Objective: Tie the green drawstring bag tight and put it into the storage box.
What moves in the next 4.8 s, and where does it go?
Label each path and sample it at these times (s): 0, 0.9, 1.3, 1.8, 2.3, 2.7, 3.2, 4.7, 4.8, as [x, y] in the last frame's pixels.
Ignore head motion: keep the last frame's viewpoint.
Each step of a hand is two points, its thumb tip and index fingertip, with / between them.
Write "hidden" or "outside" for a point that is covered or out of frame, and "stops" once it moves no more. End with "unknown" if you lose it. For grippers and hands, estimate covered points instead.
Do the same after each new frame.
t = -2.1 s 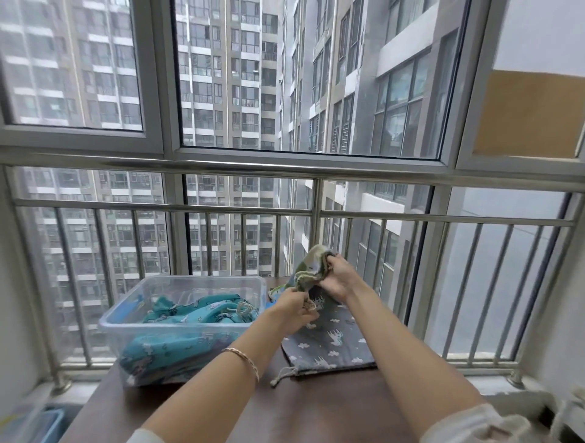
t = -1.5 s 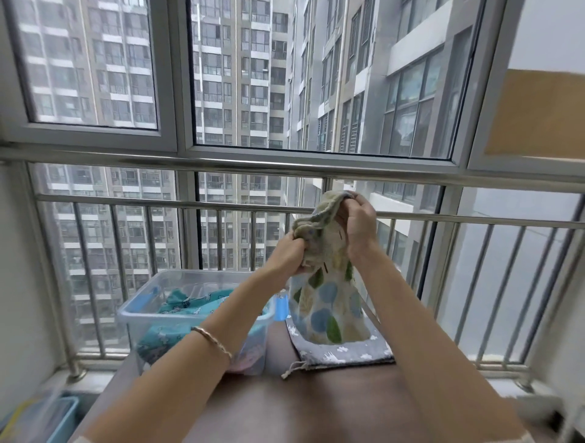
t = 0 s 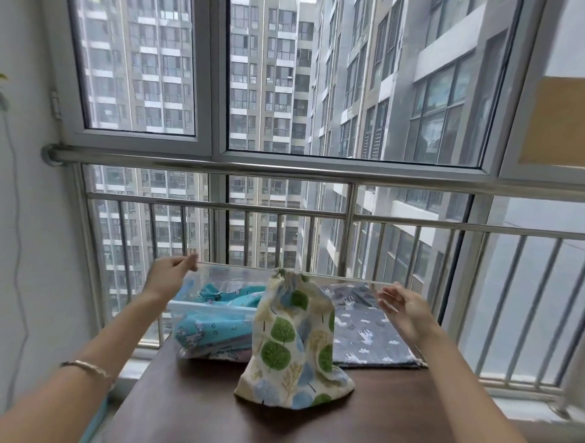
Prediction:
left hand: [199, 254]/[200, 271] [261, 239]/[260, 232] [247, 237]/[252, 230] [280, 214]/[286, 207] [276, 208]/[282, 201] [279, 214]/[283, 208] [296, 221]/[290, 217] [301, 261]/[300, 277] [299, 258]/[295, 277]
right hand: [393, 286]/[383, 292] [311, 256]/[305, 255] [336, 250]/[332, 247] [307, 270]/[322, 309] [297, 285]/[295, 285] [310, 253]/[307, 249] [281, 259]/[273, 258] [313, 266]/[298, 268] [308, 268]/[301, 271]

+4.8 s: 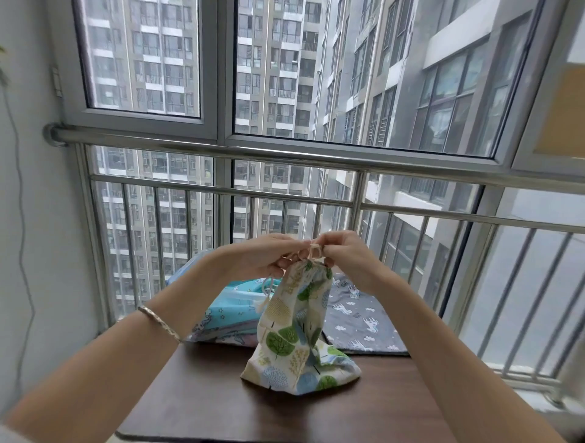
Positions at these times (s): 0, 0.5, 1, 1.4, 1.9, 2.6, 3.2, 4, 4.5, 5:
left hand: [311, 244]/[306, 263] [311, 237]/[311, 255] [282, 256]/[284, 259] [316, 239]/[319, 241] [323, 253]/[321, 258] [326, 257]/[324, 260] [324, 256]/[320, 269] [319, 245]/[320, 254] [322, 244]/[322, 255] [312, 255]/[314, 258]
right hand: [318, 255]/[312, 257] [311, 239]/[301, 232] [335, 249]/[326, 262] [300, 255]/[301, 275] [319, 238]/[313, 255] [317, 244]/[314, 232] [328, 251]/[319, 259] [318, 252]/[325, 248] [322, 247]/[326, 253] [350, 244]/[353, 254]

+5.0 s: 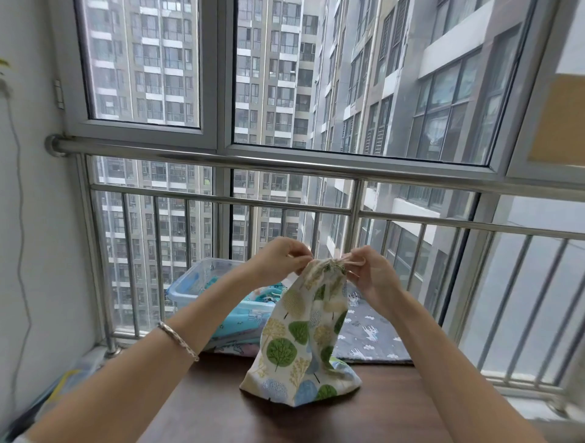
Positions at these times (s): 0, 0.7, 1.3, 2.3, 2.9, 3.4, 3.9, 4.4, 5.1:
green leaf-print drawstring bag: [303, 338] [302, 349] [302, 347] [301, 349] [303, 351] [301, 351] [302, 349] stops
left hand: [311, 263]/[313, 266] [323, 268]/[321, 268] [325, 272]/[325, 257] [321, 274]/[318, 252] [324, 280]/[320, 280] [325, 281]/[321, 276] [320, 274]/[318, 275] [320, 270]/[318, 277] [312, 272]/[315, 275]
right hand: [349, 252]/[351, 262] [321, 288]/[329, 296] [322, 281]/[318, 272] [313, 286]/[314, 290] [316, 273]/[319, 284] [319, 278]/[312, 266] [320, 272]/[320, 279] [317, 271]/[316, 268] [332, 258]/[328, 262]

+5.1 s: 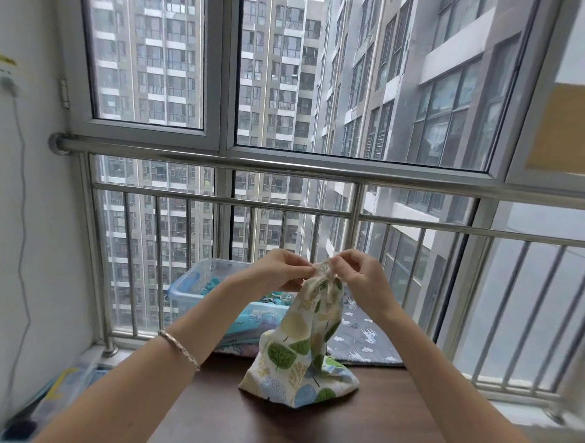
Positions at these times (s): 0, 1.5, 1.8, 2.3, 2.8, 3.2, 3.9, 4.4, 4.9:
green leaf-print drawstring bag: [301, 345] [300, 341] [300, 340] [304, 339] [326, 239] [285, 218] [258, 287] [249, 295] [258, 295]
left hand: [313, 273]/[316, 276] [318, 267]/[317, 284] [302, 258]/[306, 275] [317, 275]/[323, 276] [307, 264]/[312, 272] [258, 241]/[258, 244] [241, 301]/[243, 270] [224, 308]/[239, 282] [248, 280]/[244, 278]
right hand: [333, 260]/[329, 264] [333, 281]/[330, 269] [328, 274]/[330, 273] [324, 257]/[330, 251] [320, 157]/[320, 143] [327, 168]/[326, 149] [290, 284]/[293, 289] [264, 305]/[279, 304] [268, 281]/[272, 288]

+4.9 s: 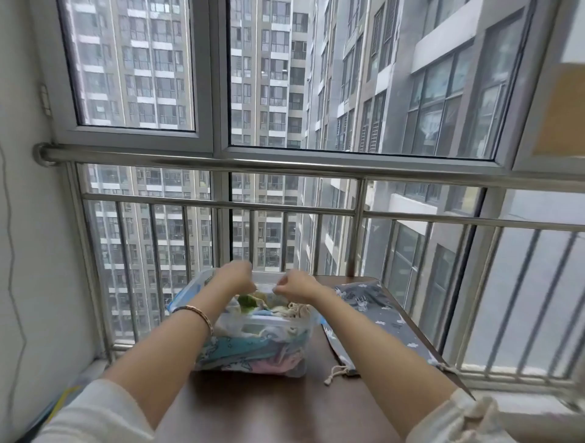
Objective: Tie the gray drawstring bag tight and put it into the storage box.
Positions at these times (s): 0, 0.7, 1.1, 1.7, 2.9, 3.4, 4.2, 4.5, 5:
green leaf-print drawstring bag: [265, 306] [259, 317] stops
gray unicorn-print drawstring bag: [379, 320] [370, 323] [380, 319] [380, 310] [312, 362] [317, 367] [315, 365] [315, 370] [313, 364]
left hand: [253, 290]/[249, 288] [352, 369]/[352, 359] [376, 336]/[375, 340] [347, 246]/[350, 256] [249, 218]/[257, 228] [324, 224]/[329, 213] [333, 230]/[333, 210] [346, 236]/[348, 232] [346, 248]/[309, 266]
right hand: [275, 290]/[279, 297] [397, 358]/[379, 356] [424, 365]/[415, 348] [422, 242]/[411, 235] [417, 254]/[414, 257] [348, 249]/[324, 282] [344, 274]/[335, 280] [316, 268]/[310, 275] [338, 264]/[338, 274]

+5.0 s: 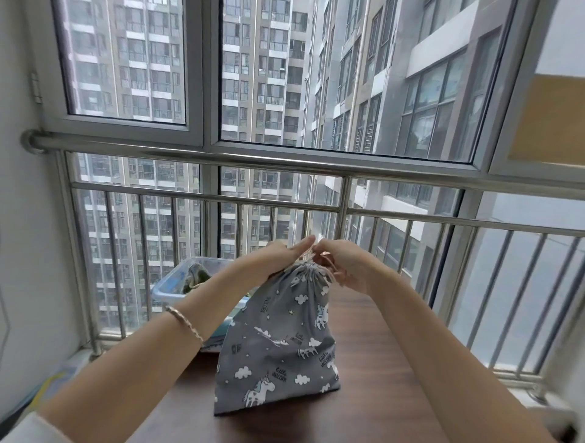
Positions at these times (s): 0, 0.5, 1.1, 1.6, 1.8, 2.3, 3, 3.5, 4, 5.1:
left hand: [319, 237]/[287, 255] [311, 263]/[298, 276] [313, 241]/[308, 262] [295, 241]/[293, 263] [285, 236]/[285, 259] [304, 247]/[301, 266] [267, 226]/[263, 235] [329, 239]/[324, 261] [321, 266]/[316, 277] [321, 261]/[312, 274]
right hand: [311, 251]/[311, 260] [310, 262]/[306, 257] [300, 256]/[298, 252] [342, 238]/[303, 261] [357, 244]/[314, 258] [305, 243]/[299, 244] [313, 264]/[308, 270] [316, 252]/[311, 264] [316, 273]/[316, 261] [312, 257]/[313, 261]

